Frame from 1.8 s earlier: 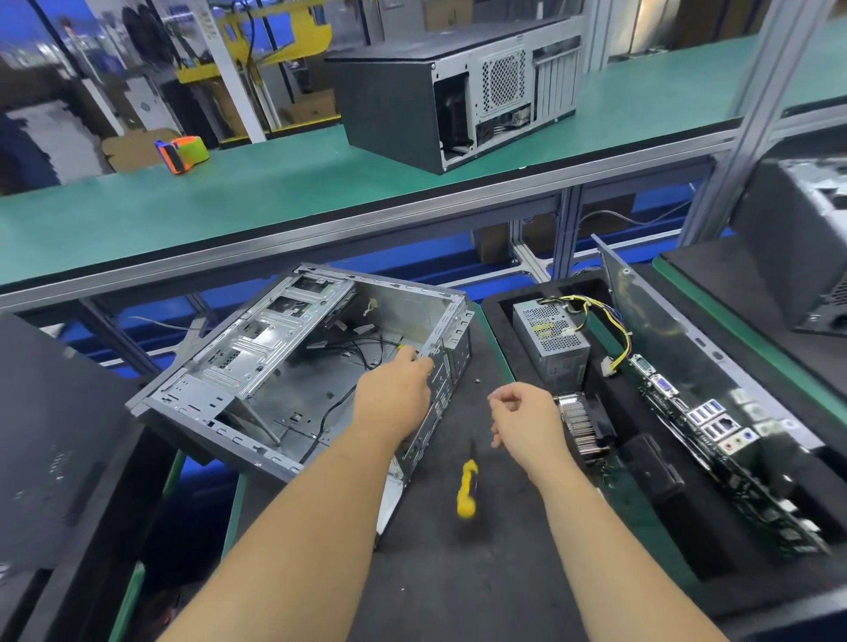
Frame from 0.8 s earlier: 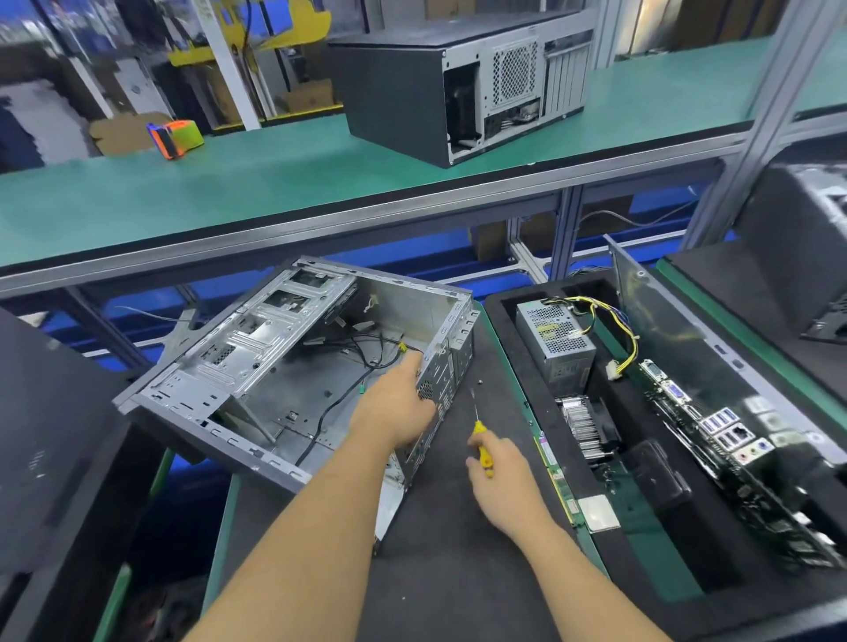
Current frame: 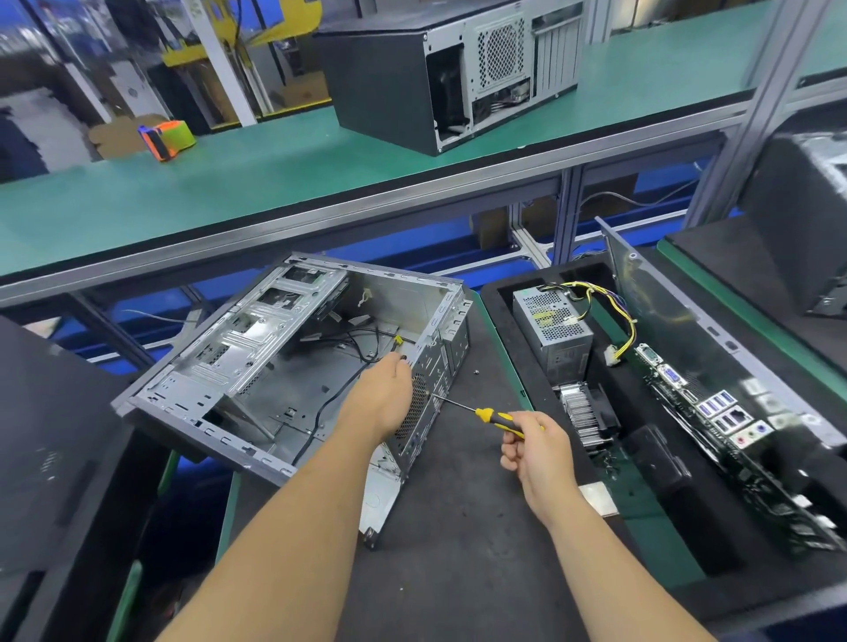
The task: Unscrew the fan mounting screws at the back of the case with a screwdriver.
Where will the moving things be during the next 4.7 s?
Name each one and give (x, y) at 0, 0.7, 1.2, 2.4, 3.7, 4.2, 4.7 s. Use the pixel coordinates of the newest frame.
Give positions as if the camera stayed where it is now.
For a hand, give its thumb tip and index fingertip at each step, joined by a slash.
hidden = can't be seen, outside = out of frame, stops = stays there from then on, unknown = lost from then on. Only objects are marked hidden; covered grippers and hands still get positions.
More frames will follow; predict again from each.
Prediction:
left hand: (396, 362)/(400, 385) (397, 361)/(401, 385) (404, 359)/(401, 385) (408, 359)/(404, 384) (412, 362)/(403, 384) (409, 388)/(400, 379) (409, 389)/(400, 381)
right hand: (511, 428)/(503, 425) (508, 431)/(504, 430) (506, 442)/(500, 430) (511, 433)/(502, 428) (515, 405)/(514, 406) (517, 421)/(511, 424) (526, 402)/(513, 417)

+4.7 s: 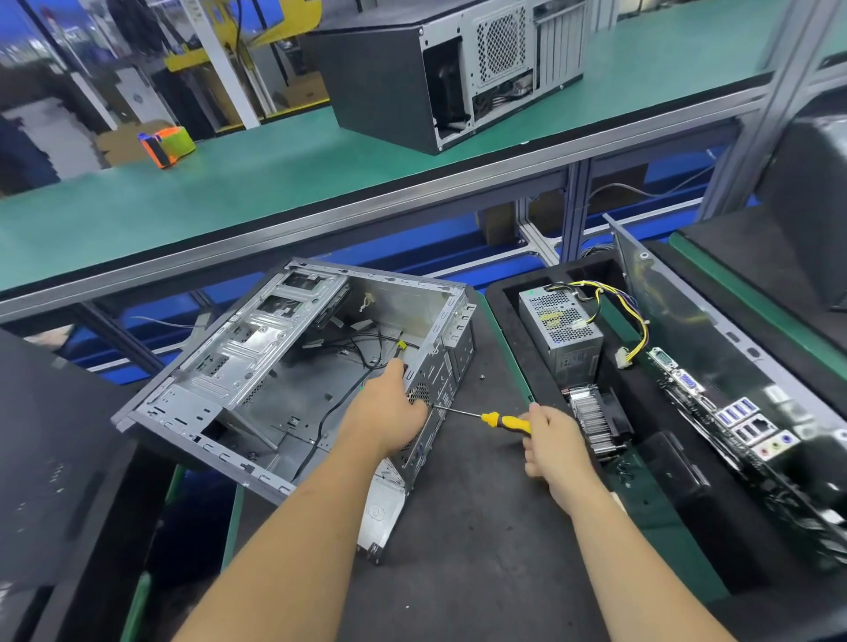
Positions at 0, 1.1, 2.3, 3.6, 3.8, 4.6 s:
right hand: (534, 410)/(520, 426) (533, 388)/(519, 399) (517, 414)/(514, 403) (511, 425)/(511, 458) (503, 420)/(514, 448) (490, 429)/(512, 440)

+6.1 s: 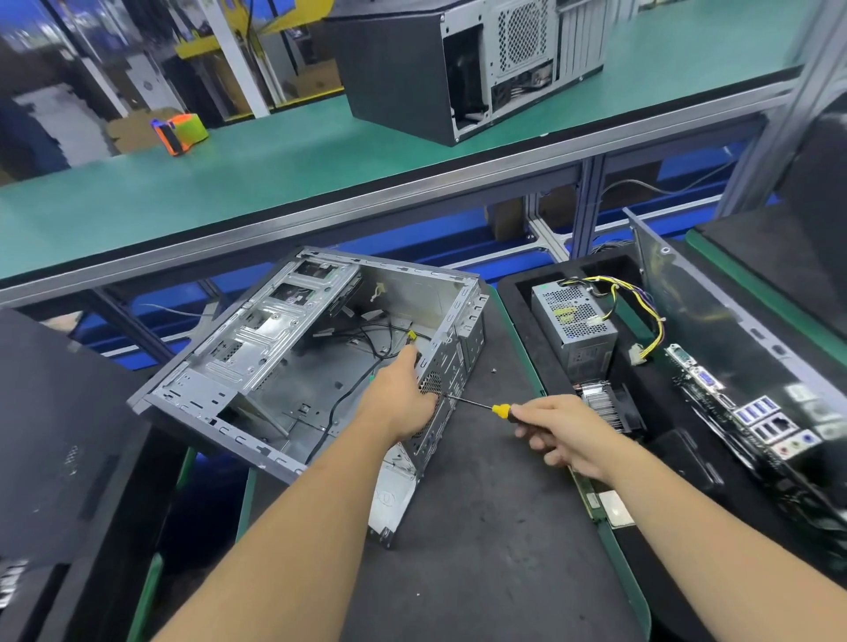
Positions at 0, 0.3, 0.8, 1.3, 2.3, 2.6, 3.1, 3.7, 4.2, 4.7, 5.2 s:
right hand: (510, 413)/(513, 425) (516, 424)/(524, 419) (510, 401)/(510, 421) (534, 402)/(532, 405) (554, 381)/(537, 407) (543, 402)/(539, 413) (550, 390)/(538, 410) (551, 388)/(528, 412) (539, 383)/(531, 391) (532, 389)/(529, 397) (532, 393)/(529, 409)

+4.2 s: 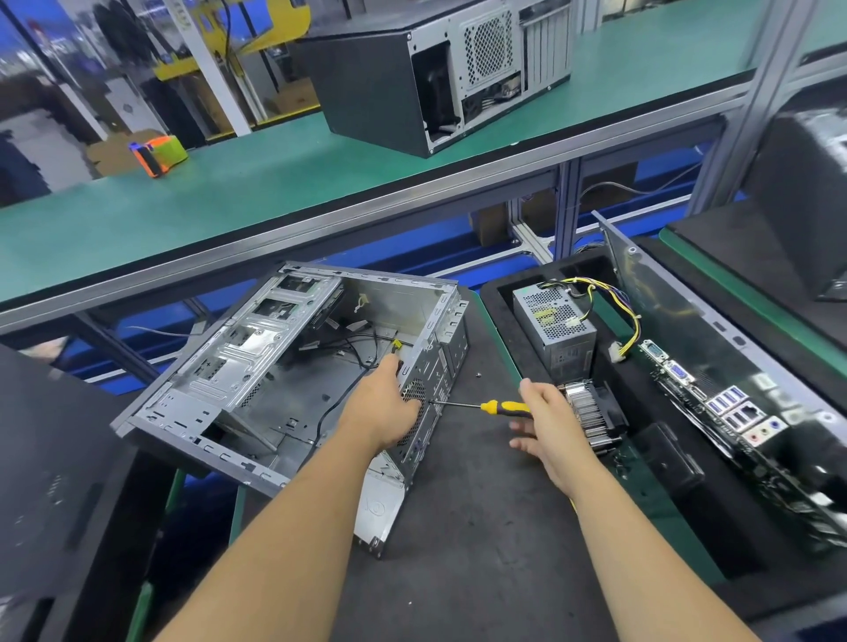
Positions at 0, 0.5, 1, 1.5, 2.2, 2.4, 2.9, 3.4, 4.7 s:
yellow and black screwdriver: (492, 406) (492, 408) (492, 412) (491, 416) (505, 404) (501, 407) (501, 409) (500, 423) (470, 416)
left hand: (411, 400)/(405, 382) (411, 399)/(404, 383) (410, 399)/(405, 382) (412, 399)/(406, 382) (429, 398)/(429, 341) (437, 401)/(434, 390) (434, 396)/(430, 401) (416, 400)/(400, 372) (389, 432)/(379, 416)
right hand: (521, 386)/(514, 395) (514, 392)/(512, 401) (515, 396)/(513, 412) (516, 399)/(511, 418) (529, 410)/(529, 405) (525, 411)/(526, 406) (525, 410)/(525, 408) (529, 408)/(522, 424) (494, 403)/(500, 419)

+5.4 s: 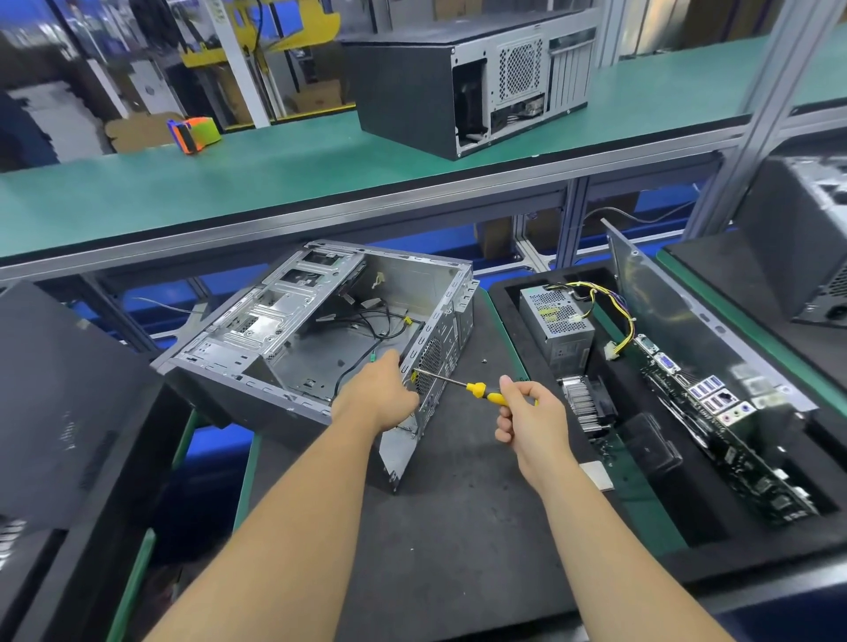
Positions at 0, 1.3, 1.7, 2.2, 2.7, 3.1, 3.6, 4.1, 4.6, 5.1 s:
right hand: (501, 382)/(503, 397) (501, 384)/(501, 389) (506, 381)/(501, 385) (501, 382)/(495, 422) (493, 388)/(508, 424) (507, 368)/(496, 400) (503, 397)/(492, 404) (509, 390)/(501, 414) (500, 386)/(494, 396) (519, 380)/(515, 412)

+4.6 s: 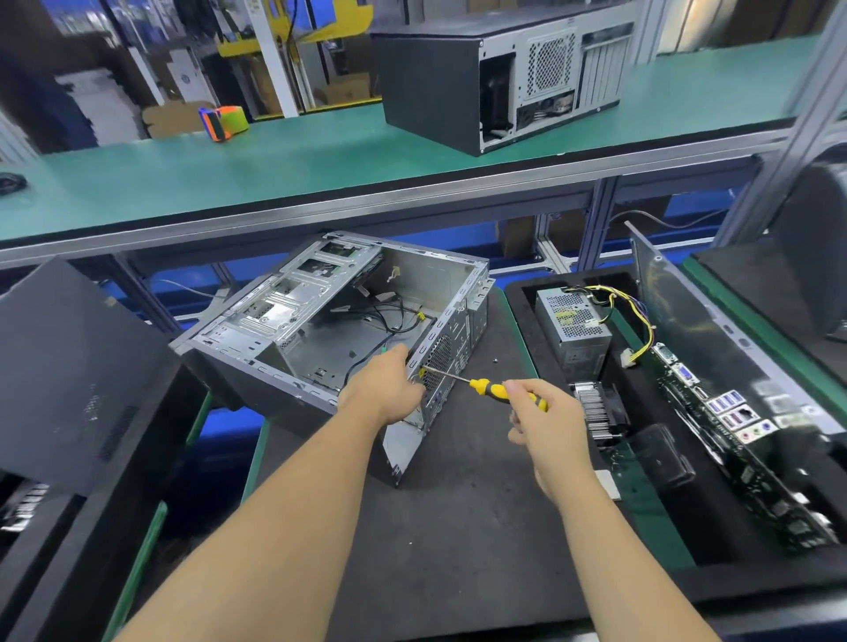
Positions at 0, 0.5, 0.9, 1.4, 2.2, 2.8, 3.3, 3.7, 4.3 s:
right hand: (509, 387)/(501, 396) (528, 382)/(522, 414) (519, 374)/(518, 382) (519, 380)/(512, 408) (522, 373)/(520, 409) (514, 379)/(496, 401) (502, 386)/(506, 416) (500, 398)/(509, 403) (522, 383)/(514, 409)

